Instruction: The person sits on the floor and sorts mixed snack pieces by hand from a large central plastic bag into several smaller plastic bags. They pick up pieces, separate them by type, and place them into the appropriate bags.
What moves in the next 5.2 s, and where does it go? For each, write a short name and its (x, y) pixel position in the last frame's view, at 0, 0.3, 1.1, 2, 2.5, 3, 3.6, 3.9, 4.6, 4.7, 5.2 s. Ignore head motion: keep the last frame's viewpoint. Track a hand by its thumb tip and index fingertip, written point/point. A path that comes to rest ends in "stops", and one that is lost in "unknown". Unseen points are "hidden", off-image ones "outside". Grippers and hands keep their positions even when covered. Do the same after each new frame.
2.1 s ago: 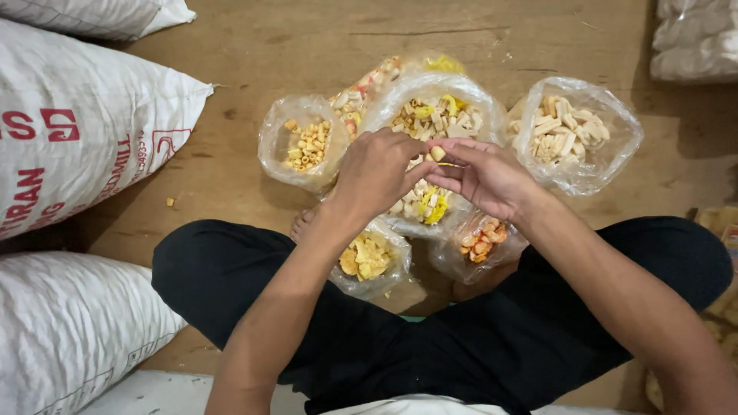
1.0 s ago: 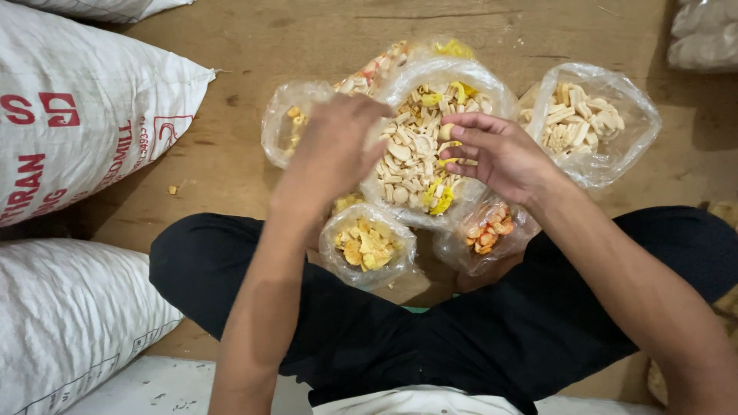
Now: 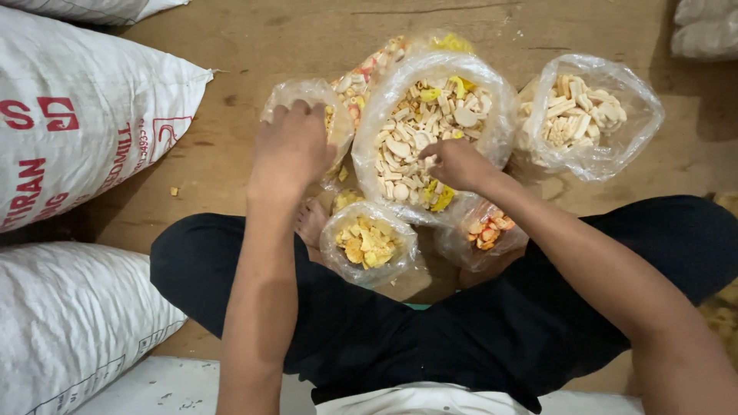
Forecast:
left hand: (332, 148)/(319, 116) (350, 170)/(337, 140) (353, 162)/(338, 139) (354, 167)/(342, 144) (378, 182)/(371, 159) (401, 146)/(402, 117) (447, 146)/(443, 119) (449, 145)/(443, 116) (437, 125)/(432, 110) (440, 126)/(435, 113) (443, 134)/(433, 115)
right hand: (429, 175)/(417, 164) (434, 182)/(418, 174) (430, 187)/(413, 171) (426, 189)/(412, 179) (430, 191)/(423, 180) (434, 147)/(424, 137) (455, 137)/(448, 125) (452, 140)/(449, 108) (445, 137)/(454, 102) (448, 135)/(456, 99) (445, 144)/(454, 106)

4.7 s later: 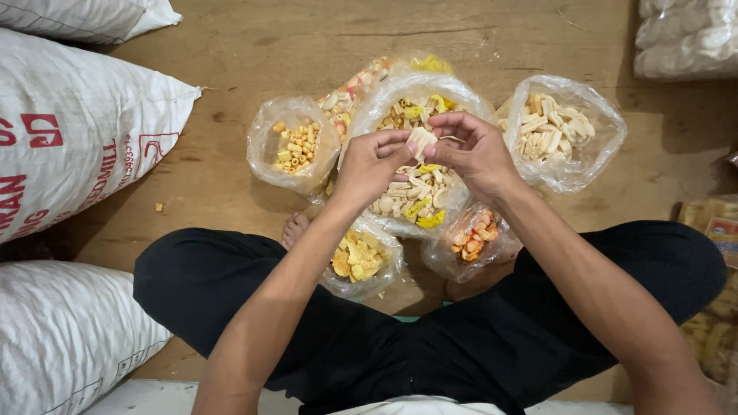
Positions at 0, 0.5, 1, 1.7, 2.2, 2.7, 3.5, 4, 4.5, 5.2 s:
cream cracker sticks: (421, 142) (420, 142) (420, 141) (416, 141) (419, 142) (417, 142) (407, 139) (393, 124) (411, 133) (445, 164)
left hand: (417, 144)/(413, 131) (419, 151)/(411, 133) (414, 150)/(409, 127) (422, 159)/(413, 133) (418, 159)/(412, 135) (417, 161)/(410, 142) (408, 153)/(407, 137) (400, 135)/(395, 122) (422, 148)/(410, 132) (454, 180)/(451, 168)
right hand: (425, 152)/(432, 118) (422, 160)/(430, 125) (422, 156)/(431, 127) (422, 155)/(428, 129) (424, 151)/(432, 129) (424, 154)/(430, 130) (429, 191)/(416, 189) (425, 161)/(422, 152) (540, 119)/(544, 109) (454, 193)/(453, 161)

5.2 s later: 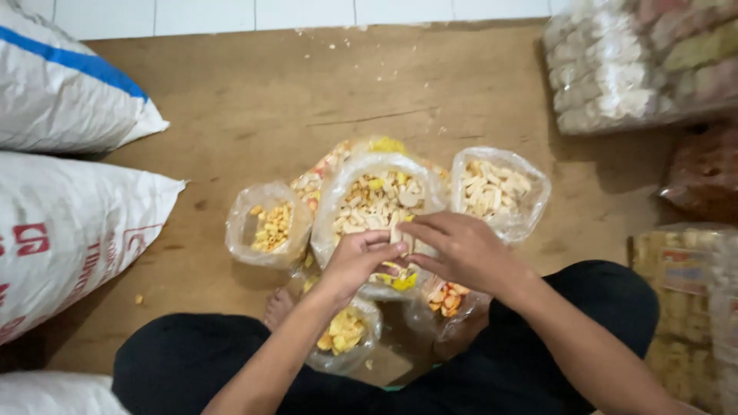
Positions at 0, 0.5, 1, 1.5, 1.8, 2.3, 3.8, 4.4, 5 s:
cream cracker sticks: hidden hidden hidden hidden hidden hidden hidden (378, 230) (400, 231)
left hand: (406, 246)/(406, 234) (395, 240)/(394, 227) (436, 275)/(437, 261) (425, 264)/(410, 219) (424, 257)/(407, 216) (354, 224)/(345, 192) (377, 213)/(377, 196) (366, 214)/(352, 188) (403, 239)/(398, 225)
right hand: (409, 257)/(404, 229) (489, 211)/(482, 174) (461, 281)/(427, 255) (497, 237)/(491, 226) (523, 206)/(526, 188) (430, 263)/(426, 241) (367, 274)/(363, 260) (372, 249)/(367, 234) (395, 261)/(389, 249)

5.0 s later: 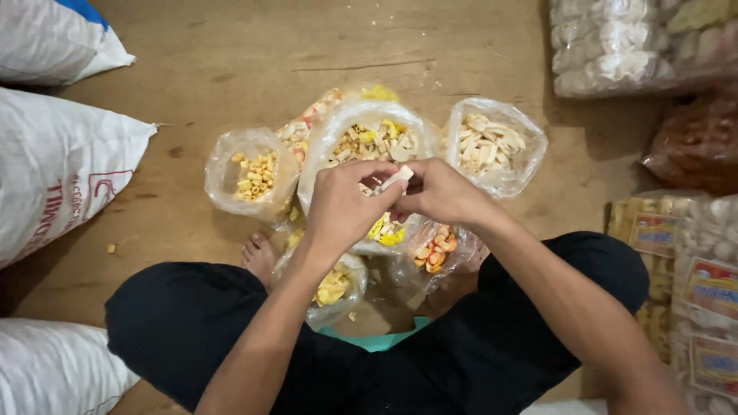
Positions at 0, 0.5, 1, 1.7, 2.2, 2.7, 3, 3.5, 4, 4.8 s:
cream cracker sticks: (399, 176) (403, 162) (399, 165) (380, 145) (400, 155) (390, 153) (398, 161) (441, 167) hidden hidden
left hand: (403, 183)/(398, 169) (395, 164)/(385, 146) (400, 174)/(390, 155) (380, 153)/(374, 141) (399, 172)/(399, 160) (397, 166)/(393, 154) (404, 178)/(398, 155) (415, 189)/(404, 153) (356, 140)/(355, 121) (331, 133)/(335, 118)
right hand: (392, 208)/(385, 196) (406, 182)/(404, 155) (401, 186)/(400, 164) (442, 163)/(444, 132) (423, 185)/(424, 120) (473, 163)/(478, 126) (478, 157)/(474, 123) (463, 169)/(457, 155) (460, 179)/(454, 159) (390, 207)/(384, 193)

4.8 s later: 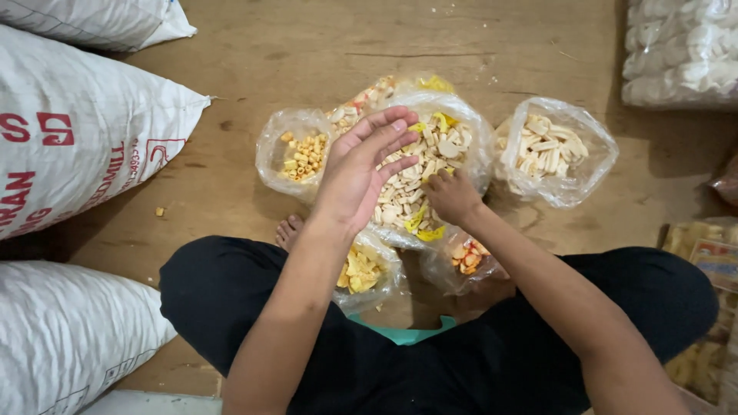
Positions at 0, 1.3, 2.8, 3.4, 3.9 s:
cream cracker stick: hidden hidden (462, 160) (568, 130) hidden
left hand: (403, 124)/(406, 109) (416, 116)/(415, 103) (440, 133)/(466, 138) stops
right hand: (431, 204)/(427, 189) (414, 195)/(414, 188) (493, 171)/(492, 136) (576, 147)/(585, 118) (465, 188)/(461, 172)

